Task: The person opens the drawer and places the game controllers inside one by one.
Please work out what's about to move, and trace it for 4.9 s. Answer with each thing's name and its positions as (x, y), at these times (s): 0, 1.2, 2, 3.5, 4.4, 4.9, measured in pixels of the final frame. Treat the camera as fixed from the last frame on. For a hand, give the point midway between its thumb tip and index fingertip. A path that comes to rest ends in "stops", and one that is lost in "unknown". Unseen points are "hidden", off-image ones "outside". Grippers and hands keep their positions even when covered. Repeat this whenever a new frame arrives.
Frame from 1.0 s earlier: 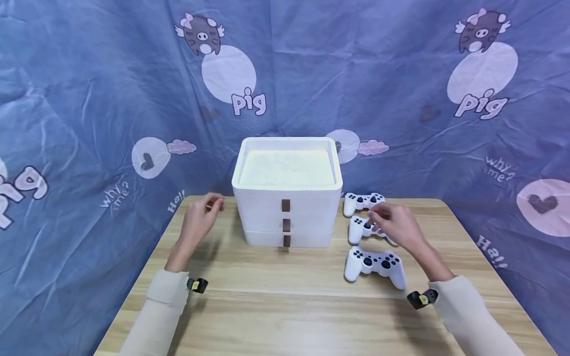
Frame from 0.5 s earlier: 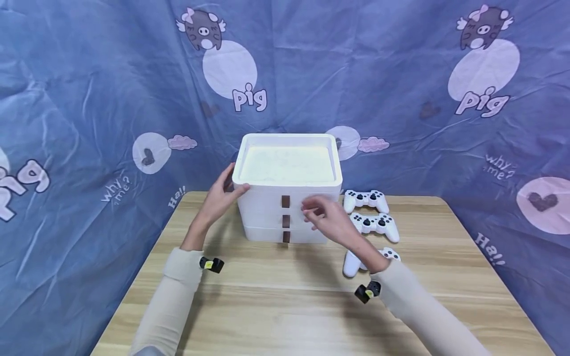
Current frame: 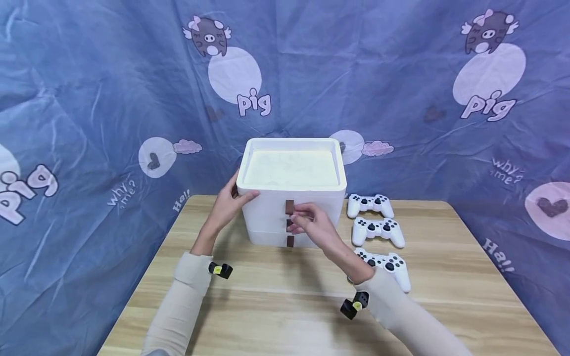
white plastic drawer with brown pull tab: (290, 204) (291, 208) (290, 219) (290, 239) stops
right hand: (298, 214) (292, 212) (290, 233) (302, 260) (383, 231) (375, 254)

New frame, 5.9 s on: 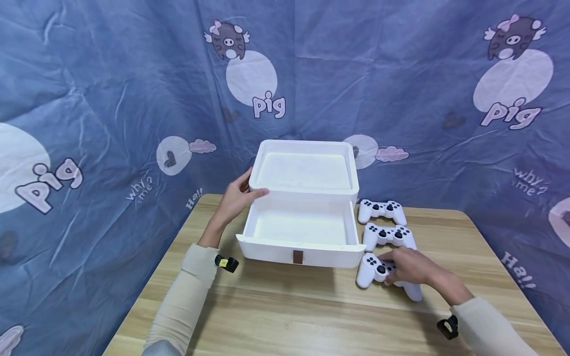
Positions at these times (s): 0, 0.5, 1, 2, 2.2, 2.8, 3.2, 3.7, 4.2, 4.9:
white game controller: (390, 271) (392, 264) (399, 242) (394, 205) (385, 200) (355, 192) (333, 192) (311, 205) (303, 216) (303, 220)
right hand: (388, 277) (391, 268) (400, 246) (391, 209) (380, 203) (350, 194) (329, 194) (309, 212) (302, 222) (303, 224)

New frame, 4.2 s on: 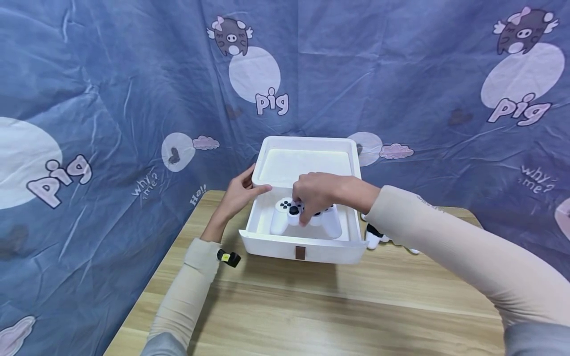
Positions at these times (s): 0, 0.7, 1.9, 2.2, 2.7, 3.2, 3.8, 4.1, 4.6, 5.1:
right hand: (304, 219) (306, 221) (318, 208) (319, 225) (314, 250) (313, 269) (305, 275) (298, 268) (299, 263) (301, 257)

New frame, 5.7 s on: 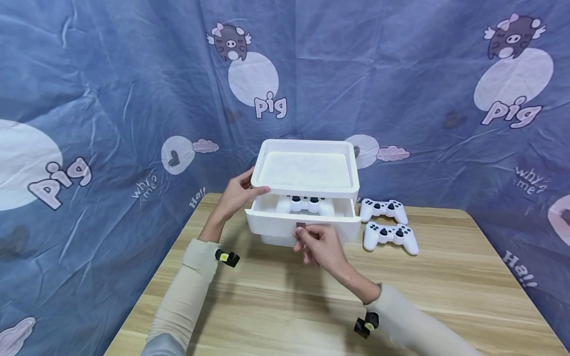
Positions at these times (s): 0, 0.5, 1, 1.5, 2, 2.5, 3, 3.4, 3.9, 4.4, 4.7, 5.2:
white plastic drawer with brown pull tab: (303, 221) (304, 209) (303, 203) stops
white plastic drawer with brown pull tab: hidden (301, 224) (301, 224) (301, 224) (301, 224) (301, 224) (302, 224) (302, 225) (301, 229) (301, 236) (301, 243) (301, 250)
right hand: (301, 235) (301, 216) (302, 210) (303, 214) (314, 230) (303, 225) (304, 227) (303, 228) (302, 235) (301, 247) (301, 257) (300, 273)

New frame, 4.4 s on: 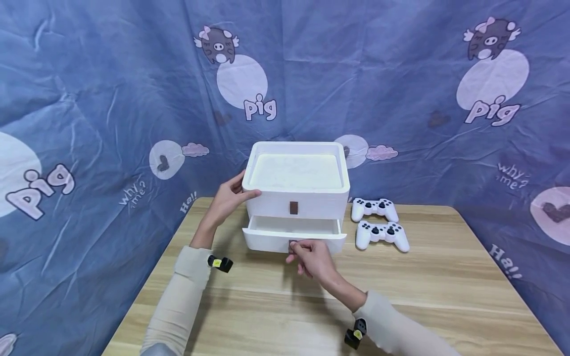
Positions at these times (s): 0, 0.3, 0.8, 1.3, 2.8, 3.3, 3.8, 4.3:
white plastic drawer with brown pull tab: (294, 237) (294, 244) (294, 251) stops
right hand: (295, 249) (294, 259) (294, 274) (293, 280) (375, 219) (382, 222) (384, 228) (384, 236)

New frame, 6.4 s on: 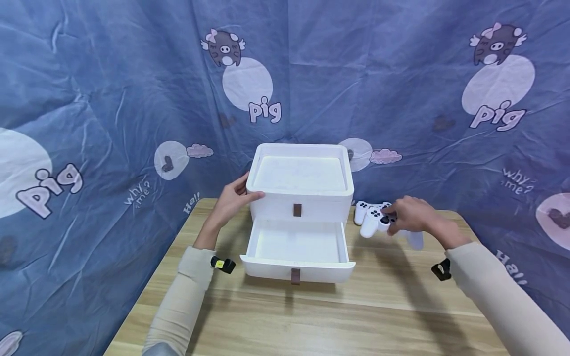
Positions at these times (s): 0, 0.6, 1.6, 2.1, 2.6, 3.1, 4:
white game controller: (392, 222) (391, 213) (360, 212) (336, 216) (316, 222) (304, 236) (305, 243)
right hand: (392, 225) (390, 215) (354, 216) (332, 222) (317, 230) (301, 241) (302, 249)

